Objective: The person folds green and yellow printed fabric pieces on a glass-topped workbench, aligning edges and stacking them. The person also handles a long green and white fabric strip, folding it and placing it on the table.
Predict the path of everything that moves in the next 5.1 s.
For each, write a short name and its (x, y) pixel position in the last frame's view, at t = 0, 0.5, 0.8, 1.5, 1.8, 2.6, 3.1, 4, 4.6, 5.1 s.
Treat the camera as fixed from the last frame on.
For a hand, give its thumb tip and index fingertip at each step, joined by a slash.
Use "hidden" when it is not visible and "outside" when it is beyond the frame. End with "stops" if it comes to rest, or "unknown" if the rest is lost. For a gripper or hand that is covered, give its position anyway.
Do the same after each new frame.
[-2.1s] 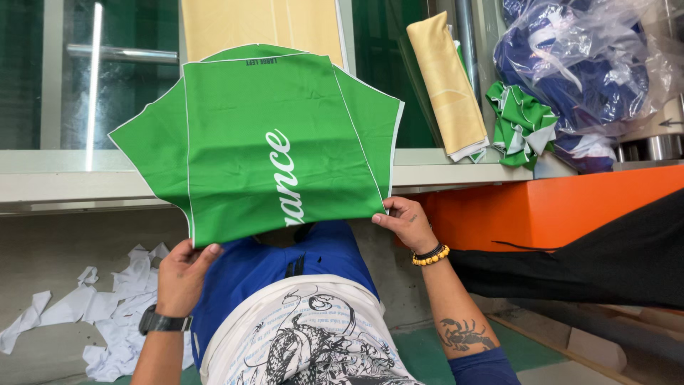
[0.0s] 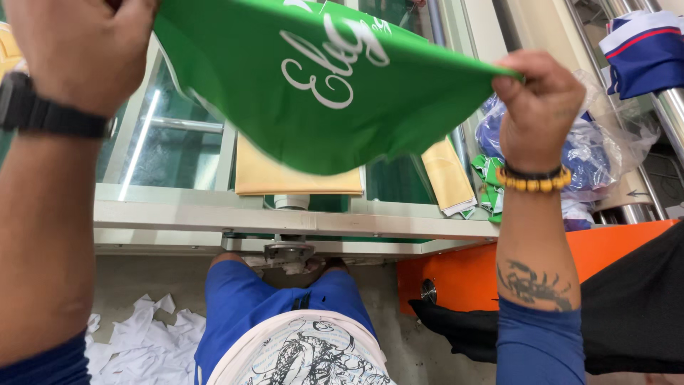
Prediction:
green sleeve fabric with white lettering: (326, 80) (276, 171) (265, 175) (244, 162) (261, 162) (307, 129) (308, 45) (285, 137) (291, 137) (292, 131)
right hand: (490, 84)/(496, 77) (360, 244)/(357, 237) (293, 227)/(284, 222) (256, 201)/(252, 191) (284, 161)/(286, 148) (380, 71)/(390, 57) (367, 57)/(369, 49) (332, 192)/(333, 184) (333, 196)/(334, 188) (329, 196)/(330, 189)

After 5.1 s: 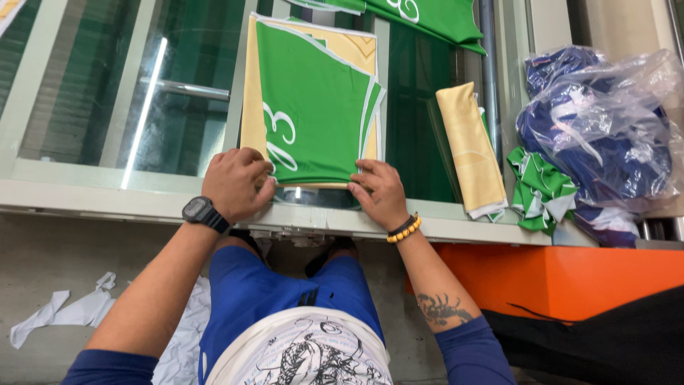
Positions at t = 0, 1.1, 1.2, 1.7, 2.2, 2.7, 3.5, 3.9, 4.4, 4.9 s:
green sleeve fabric with white lettering: (315, 109) (318, 123) (319, 122) (324, 116) (325, 116) (319, 115) (331, 168) (318, 90) (329, 64) hidden
folded yellow fabric panel: (312, 107) (323, 114) (324, 114) (327, 107) (323, 116) (318, 121) (334, 170) (343, 129) (342, 102) (346, 89)
left hand: (269, 176)/(266, 170) (260, 40)/(252, 35) (259, 38)/(252, 34) (245, 30)/(228, 14) (271, 196)/(270, 177) (279, 181)/(281, 173) (287, 243)/(291, 230) (303, 102)/(303, 106) (299, 60)/(299, 65) (305, 53)/(302, 43)
right hand: (352, 186)/(354, 178) (361, 192)/(363, 181) (361, 193)/(363, 182) (363, 193)/(365, 180) (362, 194)/(365, 181) (346, 203)/(356, 170) (388, 241)/(384, 230) (394, 126)/(393, 120) (382, 85)/(385, 86) (371, 81)/(385, 49)

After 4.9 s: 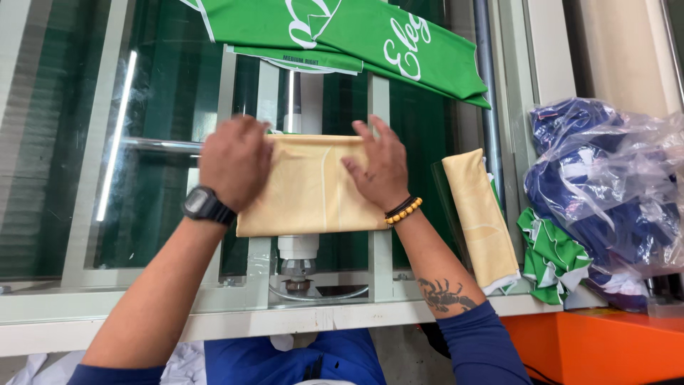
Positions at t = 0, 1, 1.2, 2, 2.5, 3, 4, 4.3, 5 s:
green sleeve fabric with white lettering: hidden hidden hidden (318, 258) (315, 249) hidden hidden hidden (516, 206)
folded yellow fabric panel: (312, 185) (305, 200) (305, 208) (308, 215) (310, 220) (315, 195) (312, 204) (307, 218) (512, 217)
left hand: (268, 144)/(266, 128) (260, 181)/(247, 141) (261, 193)/(255, 157) (264, 258)/(268, 251) (262, 271)/(268, 253) (272, 179)/(265, 172) (289, 203)/(287, 171) (279, 227)/(271, 182) (497, 173)/(500, 175)
right hand: (344, 159)/(357, 125) (338, 201)/(341, 164) (342, 201)/(342, 161) (361, 248)/(358, 249) (363, 262)/(361, 252) (363, 195)/(366, 187) (329, 223)/(338, 182) (346, 229)/(352, 203) (534, 258)/(550, 243)

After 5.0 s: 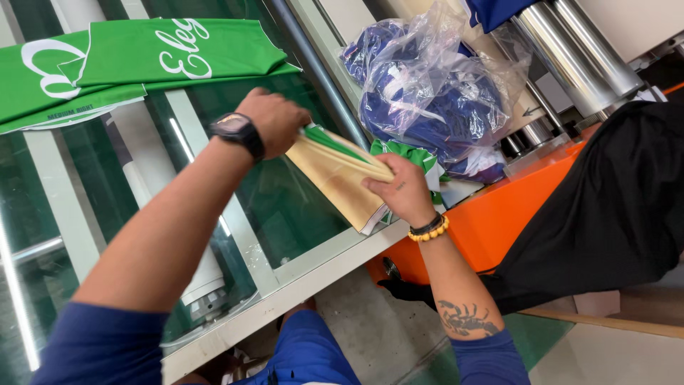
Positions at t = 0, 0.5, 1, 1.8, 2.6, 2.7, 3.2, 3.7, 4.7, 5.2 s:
green sleeve fabric with white lettering: (337, 147) (330, 185) (322, 184) stops
folded yellow fabric panel: (344, 156) (343, 170) (332, 164) stops
crumpled green and white fabric strips: (415, 163) (415, 163) (415, 163) (415, 163) (415, 163) (415, 163) (407, 163) (399, 154) (405, 156) (407, 163)
left hand: (289, 132)/(300, 130) (305, 144)/(328, 131) (347, 114)/(344, 85) (319, 156)/(301, 120) (109, 370)/(95, 362) (110, 367)/(99, 361) (116, 368)/(107, 362) (118, 378)/(112, 375) outside (123, 382)/(111, 379)
right hand: (363, 183)/(371, 163) (379, 200)/(369, 181) (362, 185)/(383, 152) (346, 210)/(367, 165) (365, 209)/(382, 182) (372, 210)/(383, 190) (390, 193)/(402, 181) (409, 179)/(426, 157) (413, 183)/(420, 158) (405, 187)/(423, 161)

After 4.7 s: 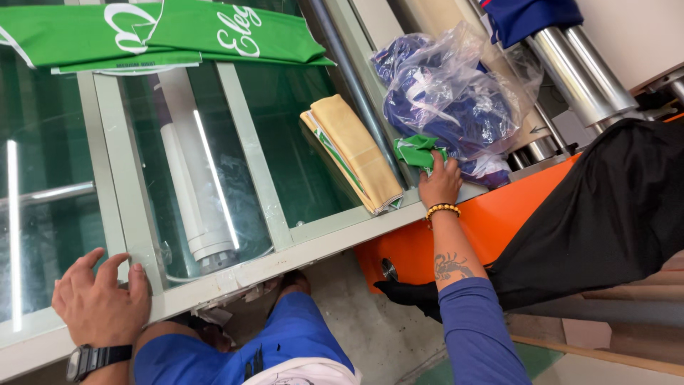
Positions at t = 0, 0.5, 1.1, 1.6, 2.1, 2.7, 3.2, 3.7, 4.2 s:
crumpled green and white fabric strips: (420, 152) (421, 157) (395, 162) stops
long green fabric pile with white lettering: (171, 34) (171, 34) (171, 34) (182, 45) (183, 42) (180, 60) stops
left hand: (133, 273)/(125, 272) (140, 262)/(130, 257) (136, 262)/(116, 245) (136, 275)/(121, 256) (59, 286)/(49, 269) outside outside outside outside
right hand: (422, 175)/(433, 152) (415, 176)/(435, 156) (380, 146)/(404, 119) (168, 44)/(172, 41) (165, 55)/(172, 49) (193, 184)/(192, 163) (190, 183)/(194, 164) outside outside

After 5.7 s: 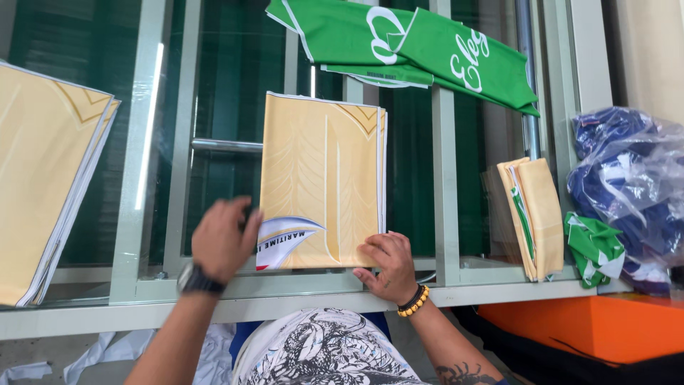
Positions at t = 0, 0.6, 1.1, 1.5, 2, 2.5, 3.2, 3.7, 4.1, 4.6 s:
yellow fabric panel with Maritime logo: (323, 182) (334, 191) (341, 186) (340, 192) (336, 191) (335, 184) (339, 190) (336, 190) (342, 190) (343, 180)
left hand: (259, 216)/(249, 206) (324, 167)/(320, 161) (327, 178)/(324, 168) (329, 175)/(327, 166) (262, 128)/(239, 104) (284, 239)/(281, 217) (379, 265)/(374, 261) (380, 272)/(380, 266) (377, 289)/(379, 272) (291, 246)/(288, 234)
right hand: (352, 272)/(362, 247) (366, 238)/(371, 229) (370, 240)/(375, 231) (370, 242)/(375, 233) (374, 243)/(378, 234) (395, 244)/(391, 232) (385, 282)/(395, 252) (386, 279)/(396, 252) (399, 263)/(406, 241) (471, 92)/(472, 91)

